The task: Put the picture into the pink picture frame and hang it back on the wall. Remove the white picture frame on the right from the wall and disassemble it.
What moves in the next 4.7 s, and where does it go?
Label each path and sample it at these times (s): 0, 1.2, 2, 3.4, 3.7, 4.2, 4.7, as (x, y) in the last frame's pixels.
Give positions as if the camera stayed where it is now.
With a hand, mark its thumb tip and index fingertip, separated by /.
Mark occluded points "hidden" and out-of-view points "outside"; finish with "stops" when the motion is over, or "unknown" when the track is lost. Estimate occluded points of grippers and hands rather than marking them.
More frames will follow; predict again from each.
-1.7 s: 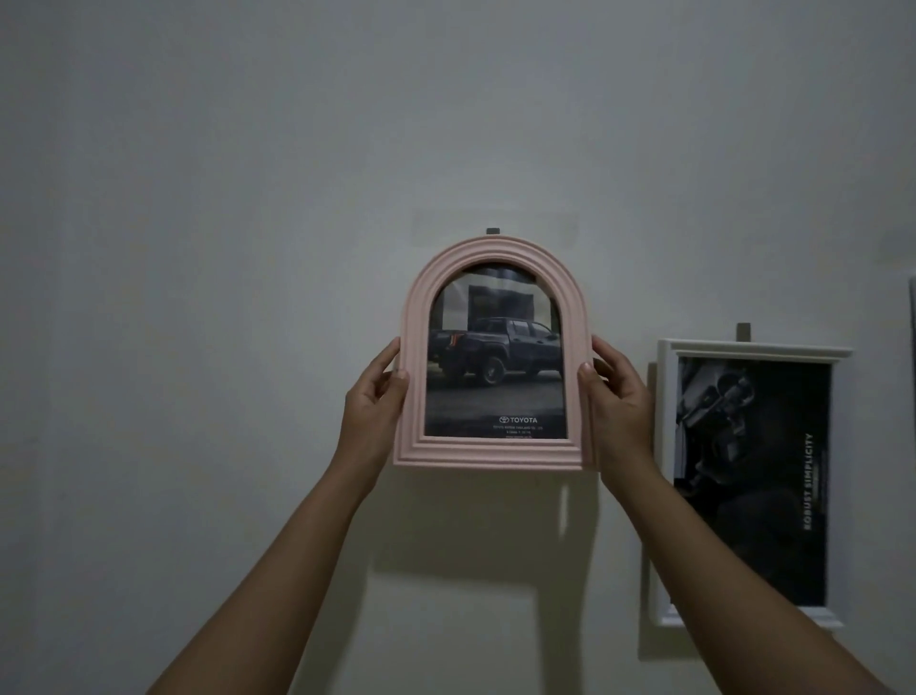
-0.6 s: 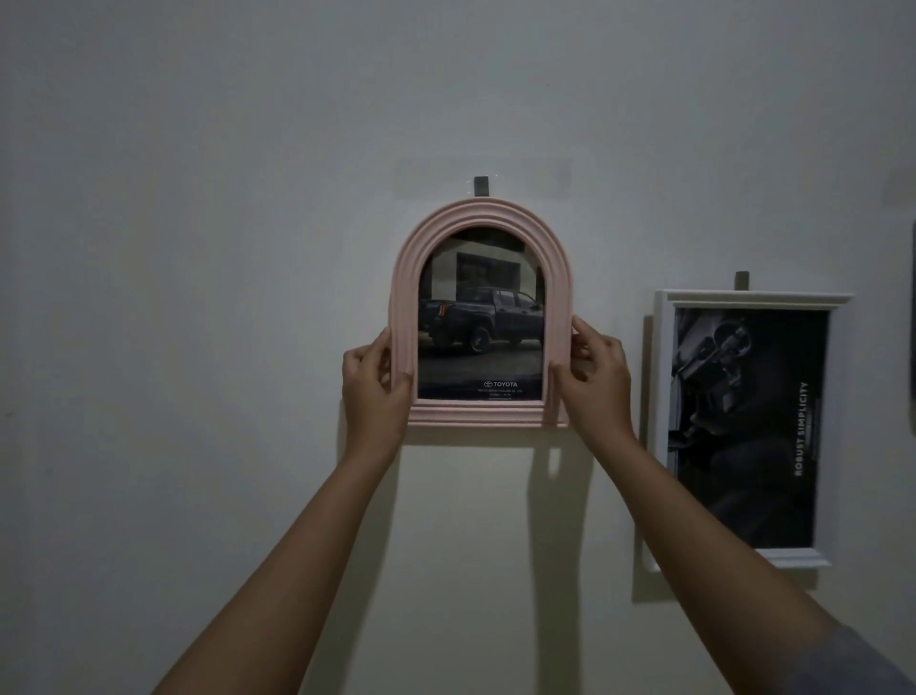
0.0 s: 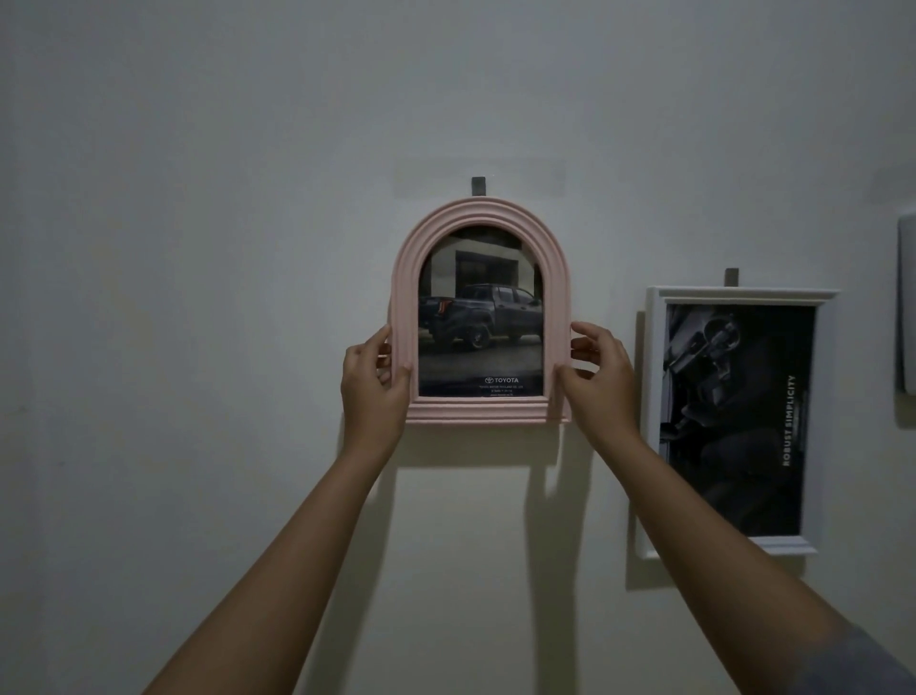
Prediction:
pink arched picture frame: (479, 312) (454, 320) (454, 320) (454, 320) (454, 320) hidden hidden
small white picture frame: (909, 304) (909, 304) (857, 304) outside outside outside outside
left hand: (402, 359)/(387, 321) (608, 267)/(591, 236) outside outside outside outside outside
right hand: (561, 360)/(572, 322) (777, 272)/(767, 245) outside outside outside outside outside

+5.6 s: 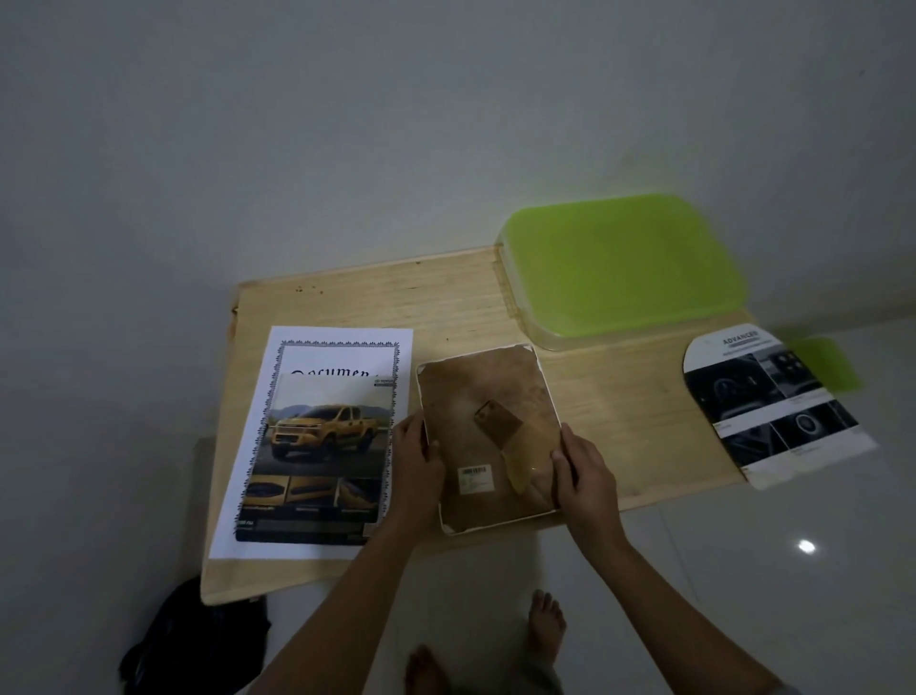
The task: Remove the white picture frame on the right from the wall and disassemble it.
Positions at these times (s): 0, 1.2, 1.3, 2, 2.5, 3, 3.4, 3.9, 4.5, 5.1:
brown frame backing board: (490, 437) (492, 440) (490, 441) (491, 444) (483, 436) (492, 437) (510, 437) (612, 436) (618, 436) (625, 437)
left hand: (435, 439)/(431, 409) (463, 480)/(421, 428) (470, 487)/(419, 431) (495, 539)/(417, 437) (498, 530)/(409, 432) (500, 533)/(414, 433) (500, 538)/(418, 435) (501, 534)/(422, 435) (502, 531)/(422, 436) (480, 542)/(409, 448)
right hand: (557, 450)/(560, 423) (492, 398)/(517, 348) (491, 400)/(514, 351) (489, 390)/(519, 352) (525, 399)/(529, 390) (551, 414)/(539, 384) (569, 409)/(557, 384) (674, 433)/(670, 420) (553, 445)/(567, 414) (576, 461)/(600, 416)

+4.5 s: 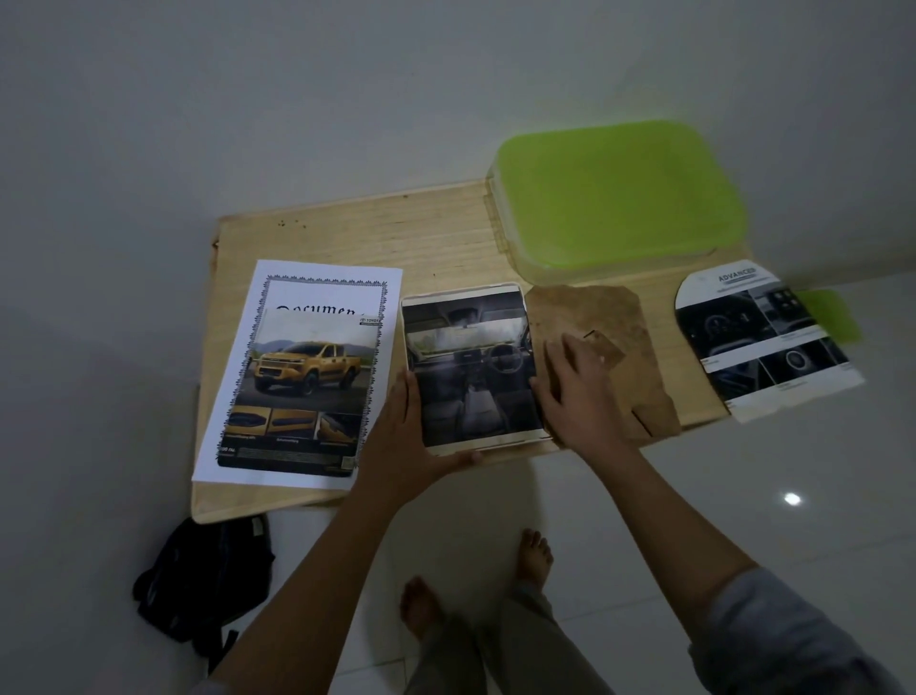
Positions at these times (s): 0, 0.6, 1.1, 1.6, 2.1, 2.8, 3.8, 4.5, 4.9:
small white picture frame: (475, 373) (465, 378) (463, 378) (467, 378) (458, 380) (455, 382) (454, 375) stops
dark car and interior picture: (474, 370) (474, 370) (474, 370) (474, 370) (460, 375) (452, 371) (543, 372) (683, 358) (748, 346)
left hand: (483, 452)/(406, 363) (461, 462)/(392, 374) (458, 464)/(392, 378) (460, 459)/(392, 380) (450, 458)/(390, 386) (449, 455)/(388, 387) (449, 452)/(388, 395) (564, 413)/(526, 388) (566, 411)/(525, 381)
right hand: (538, 374)/(553, 346) (559, 389)/(586, 346) (550, 413)/(575, 359) (549, 410)/(572, 369) (512, 413)/(519, 374) (476, 425)/(494, 385) (592, 391)/(614, 353) (761, 379)/(783, 342) (823, 376)/(862, 348)

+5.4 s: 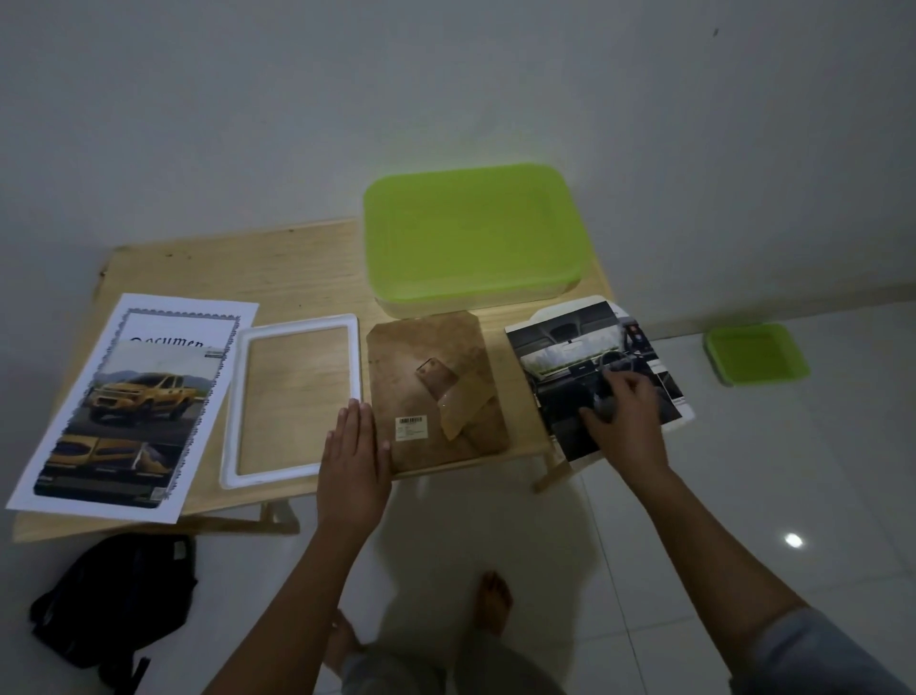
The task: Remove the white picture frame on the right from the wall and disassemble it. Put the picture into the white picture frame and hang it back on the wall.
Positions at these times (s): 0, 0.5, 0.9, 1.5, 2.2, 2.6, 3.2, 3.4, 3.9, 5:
yellow pickup truck picture: (132, 420) (132, 420) (132, 420) (134, 418) (140, 421) (114, 389) (146, 323) (153, 315) (305, 399) (309, 398)
left hand: (384, 439)/(363, 406) (389, 439)/(364, 408) (383, 451)/(360, 409) (75, 457)/(67, 441) (36, 489)/(51, 447) (36, 466)/(61, 414) outside outside (204, 463)/(212, 446) (255, 451)/(222, 407)
right hand: (584, 408)/(606, 371) (572, 416)/(594, 385) (557, 413)/(570, 385) (148, 466)/(163, 425) (152, 427)/(155, 413) (126, 391)/(123, 378) (127, 362)/(149, 337) (161, 369)/(177, 346) (330, 425)/(328, 398) (333, 420)/(346, 391)

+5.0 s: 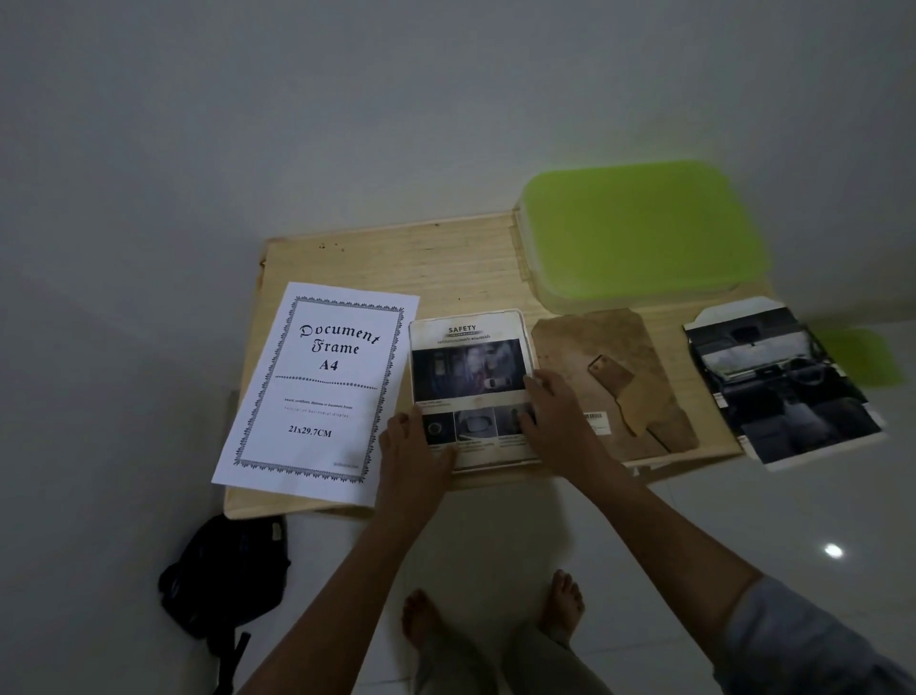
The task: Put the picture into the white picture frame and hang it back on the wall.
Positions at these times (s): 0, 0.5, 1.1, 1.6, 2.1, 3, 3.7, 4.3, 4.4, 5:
brown frame backing board: (613, 384) (601, 386) (607, 388) (626, 386) (572, 389) (470, 397) stops
left hand: (455, 440)/(417, 396) (609, 431)/(597, 420) (621, 414)/(576, 379) (622, 410)/(578, 372) (583, 420)/(498, 371) (480, 426)/(396, 389) (490, 424)/(406, 390) (479, 430)/(407, 387) (469, 436)/(407, 391) (459, 449)/(408, 400)
right hand: (524, 412)/(529, 384) (663, 404)/(665, 390) (659, 384)/(659, 372) (682, 389)/(688, 361) (620, 393)/(632, 365) (503, 395)/(524, 356) (508, 394)/(525, 352) (508, 412)/(534, 363) (495, 422)/(535, 364) (489, 426)/(518, 365)

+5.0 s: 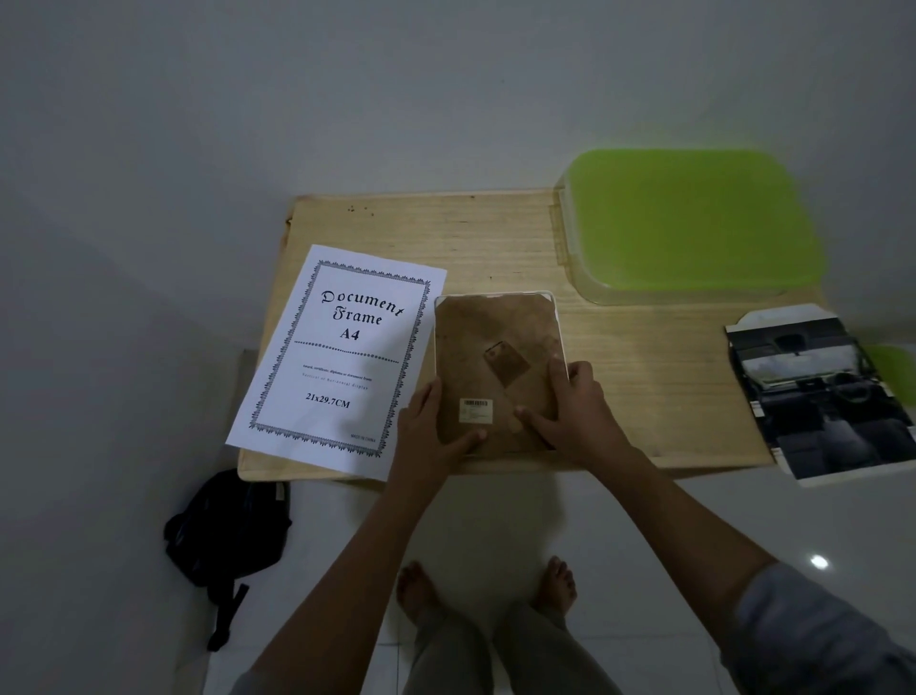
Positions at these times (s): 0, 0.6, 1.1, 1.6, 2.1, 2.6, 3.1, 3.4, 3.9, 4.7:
left hand: (484, 429)/(435, 374) (472, 445)/(435, 383) (453, 431)/(431, 382) (461, 427)/(437, 375) (480, 357)/(451, 314) (481, 355)/(458, 318) (472, 358)/(453, 326) (474, 358)/(453, 324) (466, 409)/(436, 380) (466, 423)/(426, 390)
right hand: (516, 409)/(552, 349) (518, 415)/(555, 352) (520, 410)/(554, 351) (519, 408)/(553, 353) (502, 391)/(524, 351) (507, 389)/(523, 354) (509, 389)/(519, 360) (516, 409)/(526, 363) (515, 420)/(526, 364) (555, 392)/(555, 381)

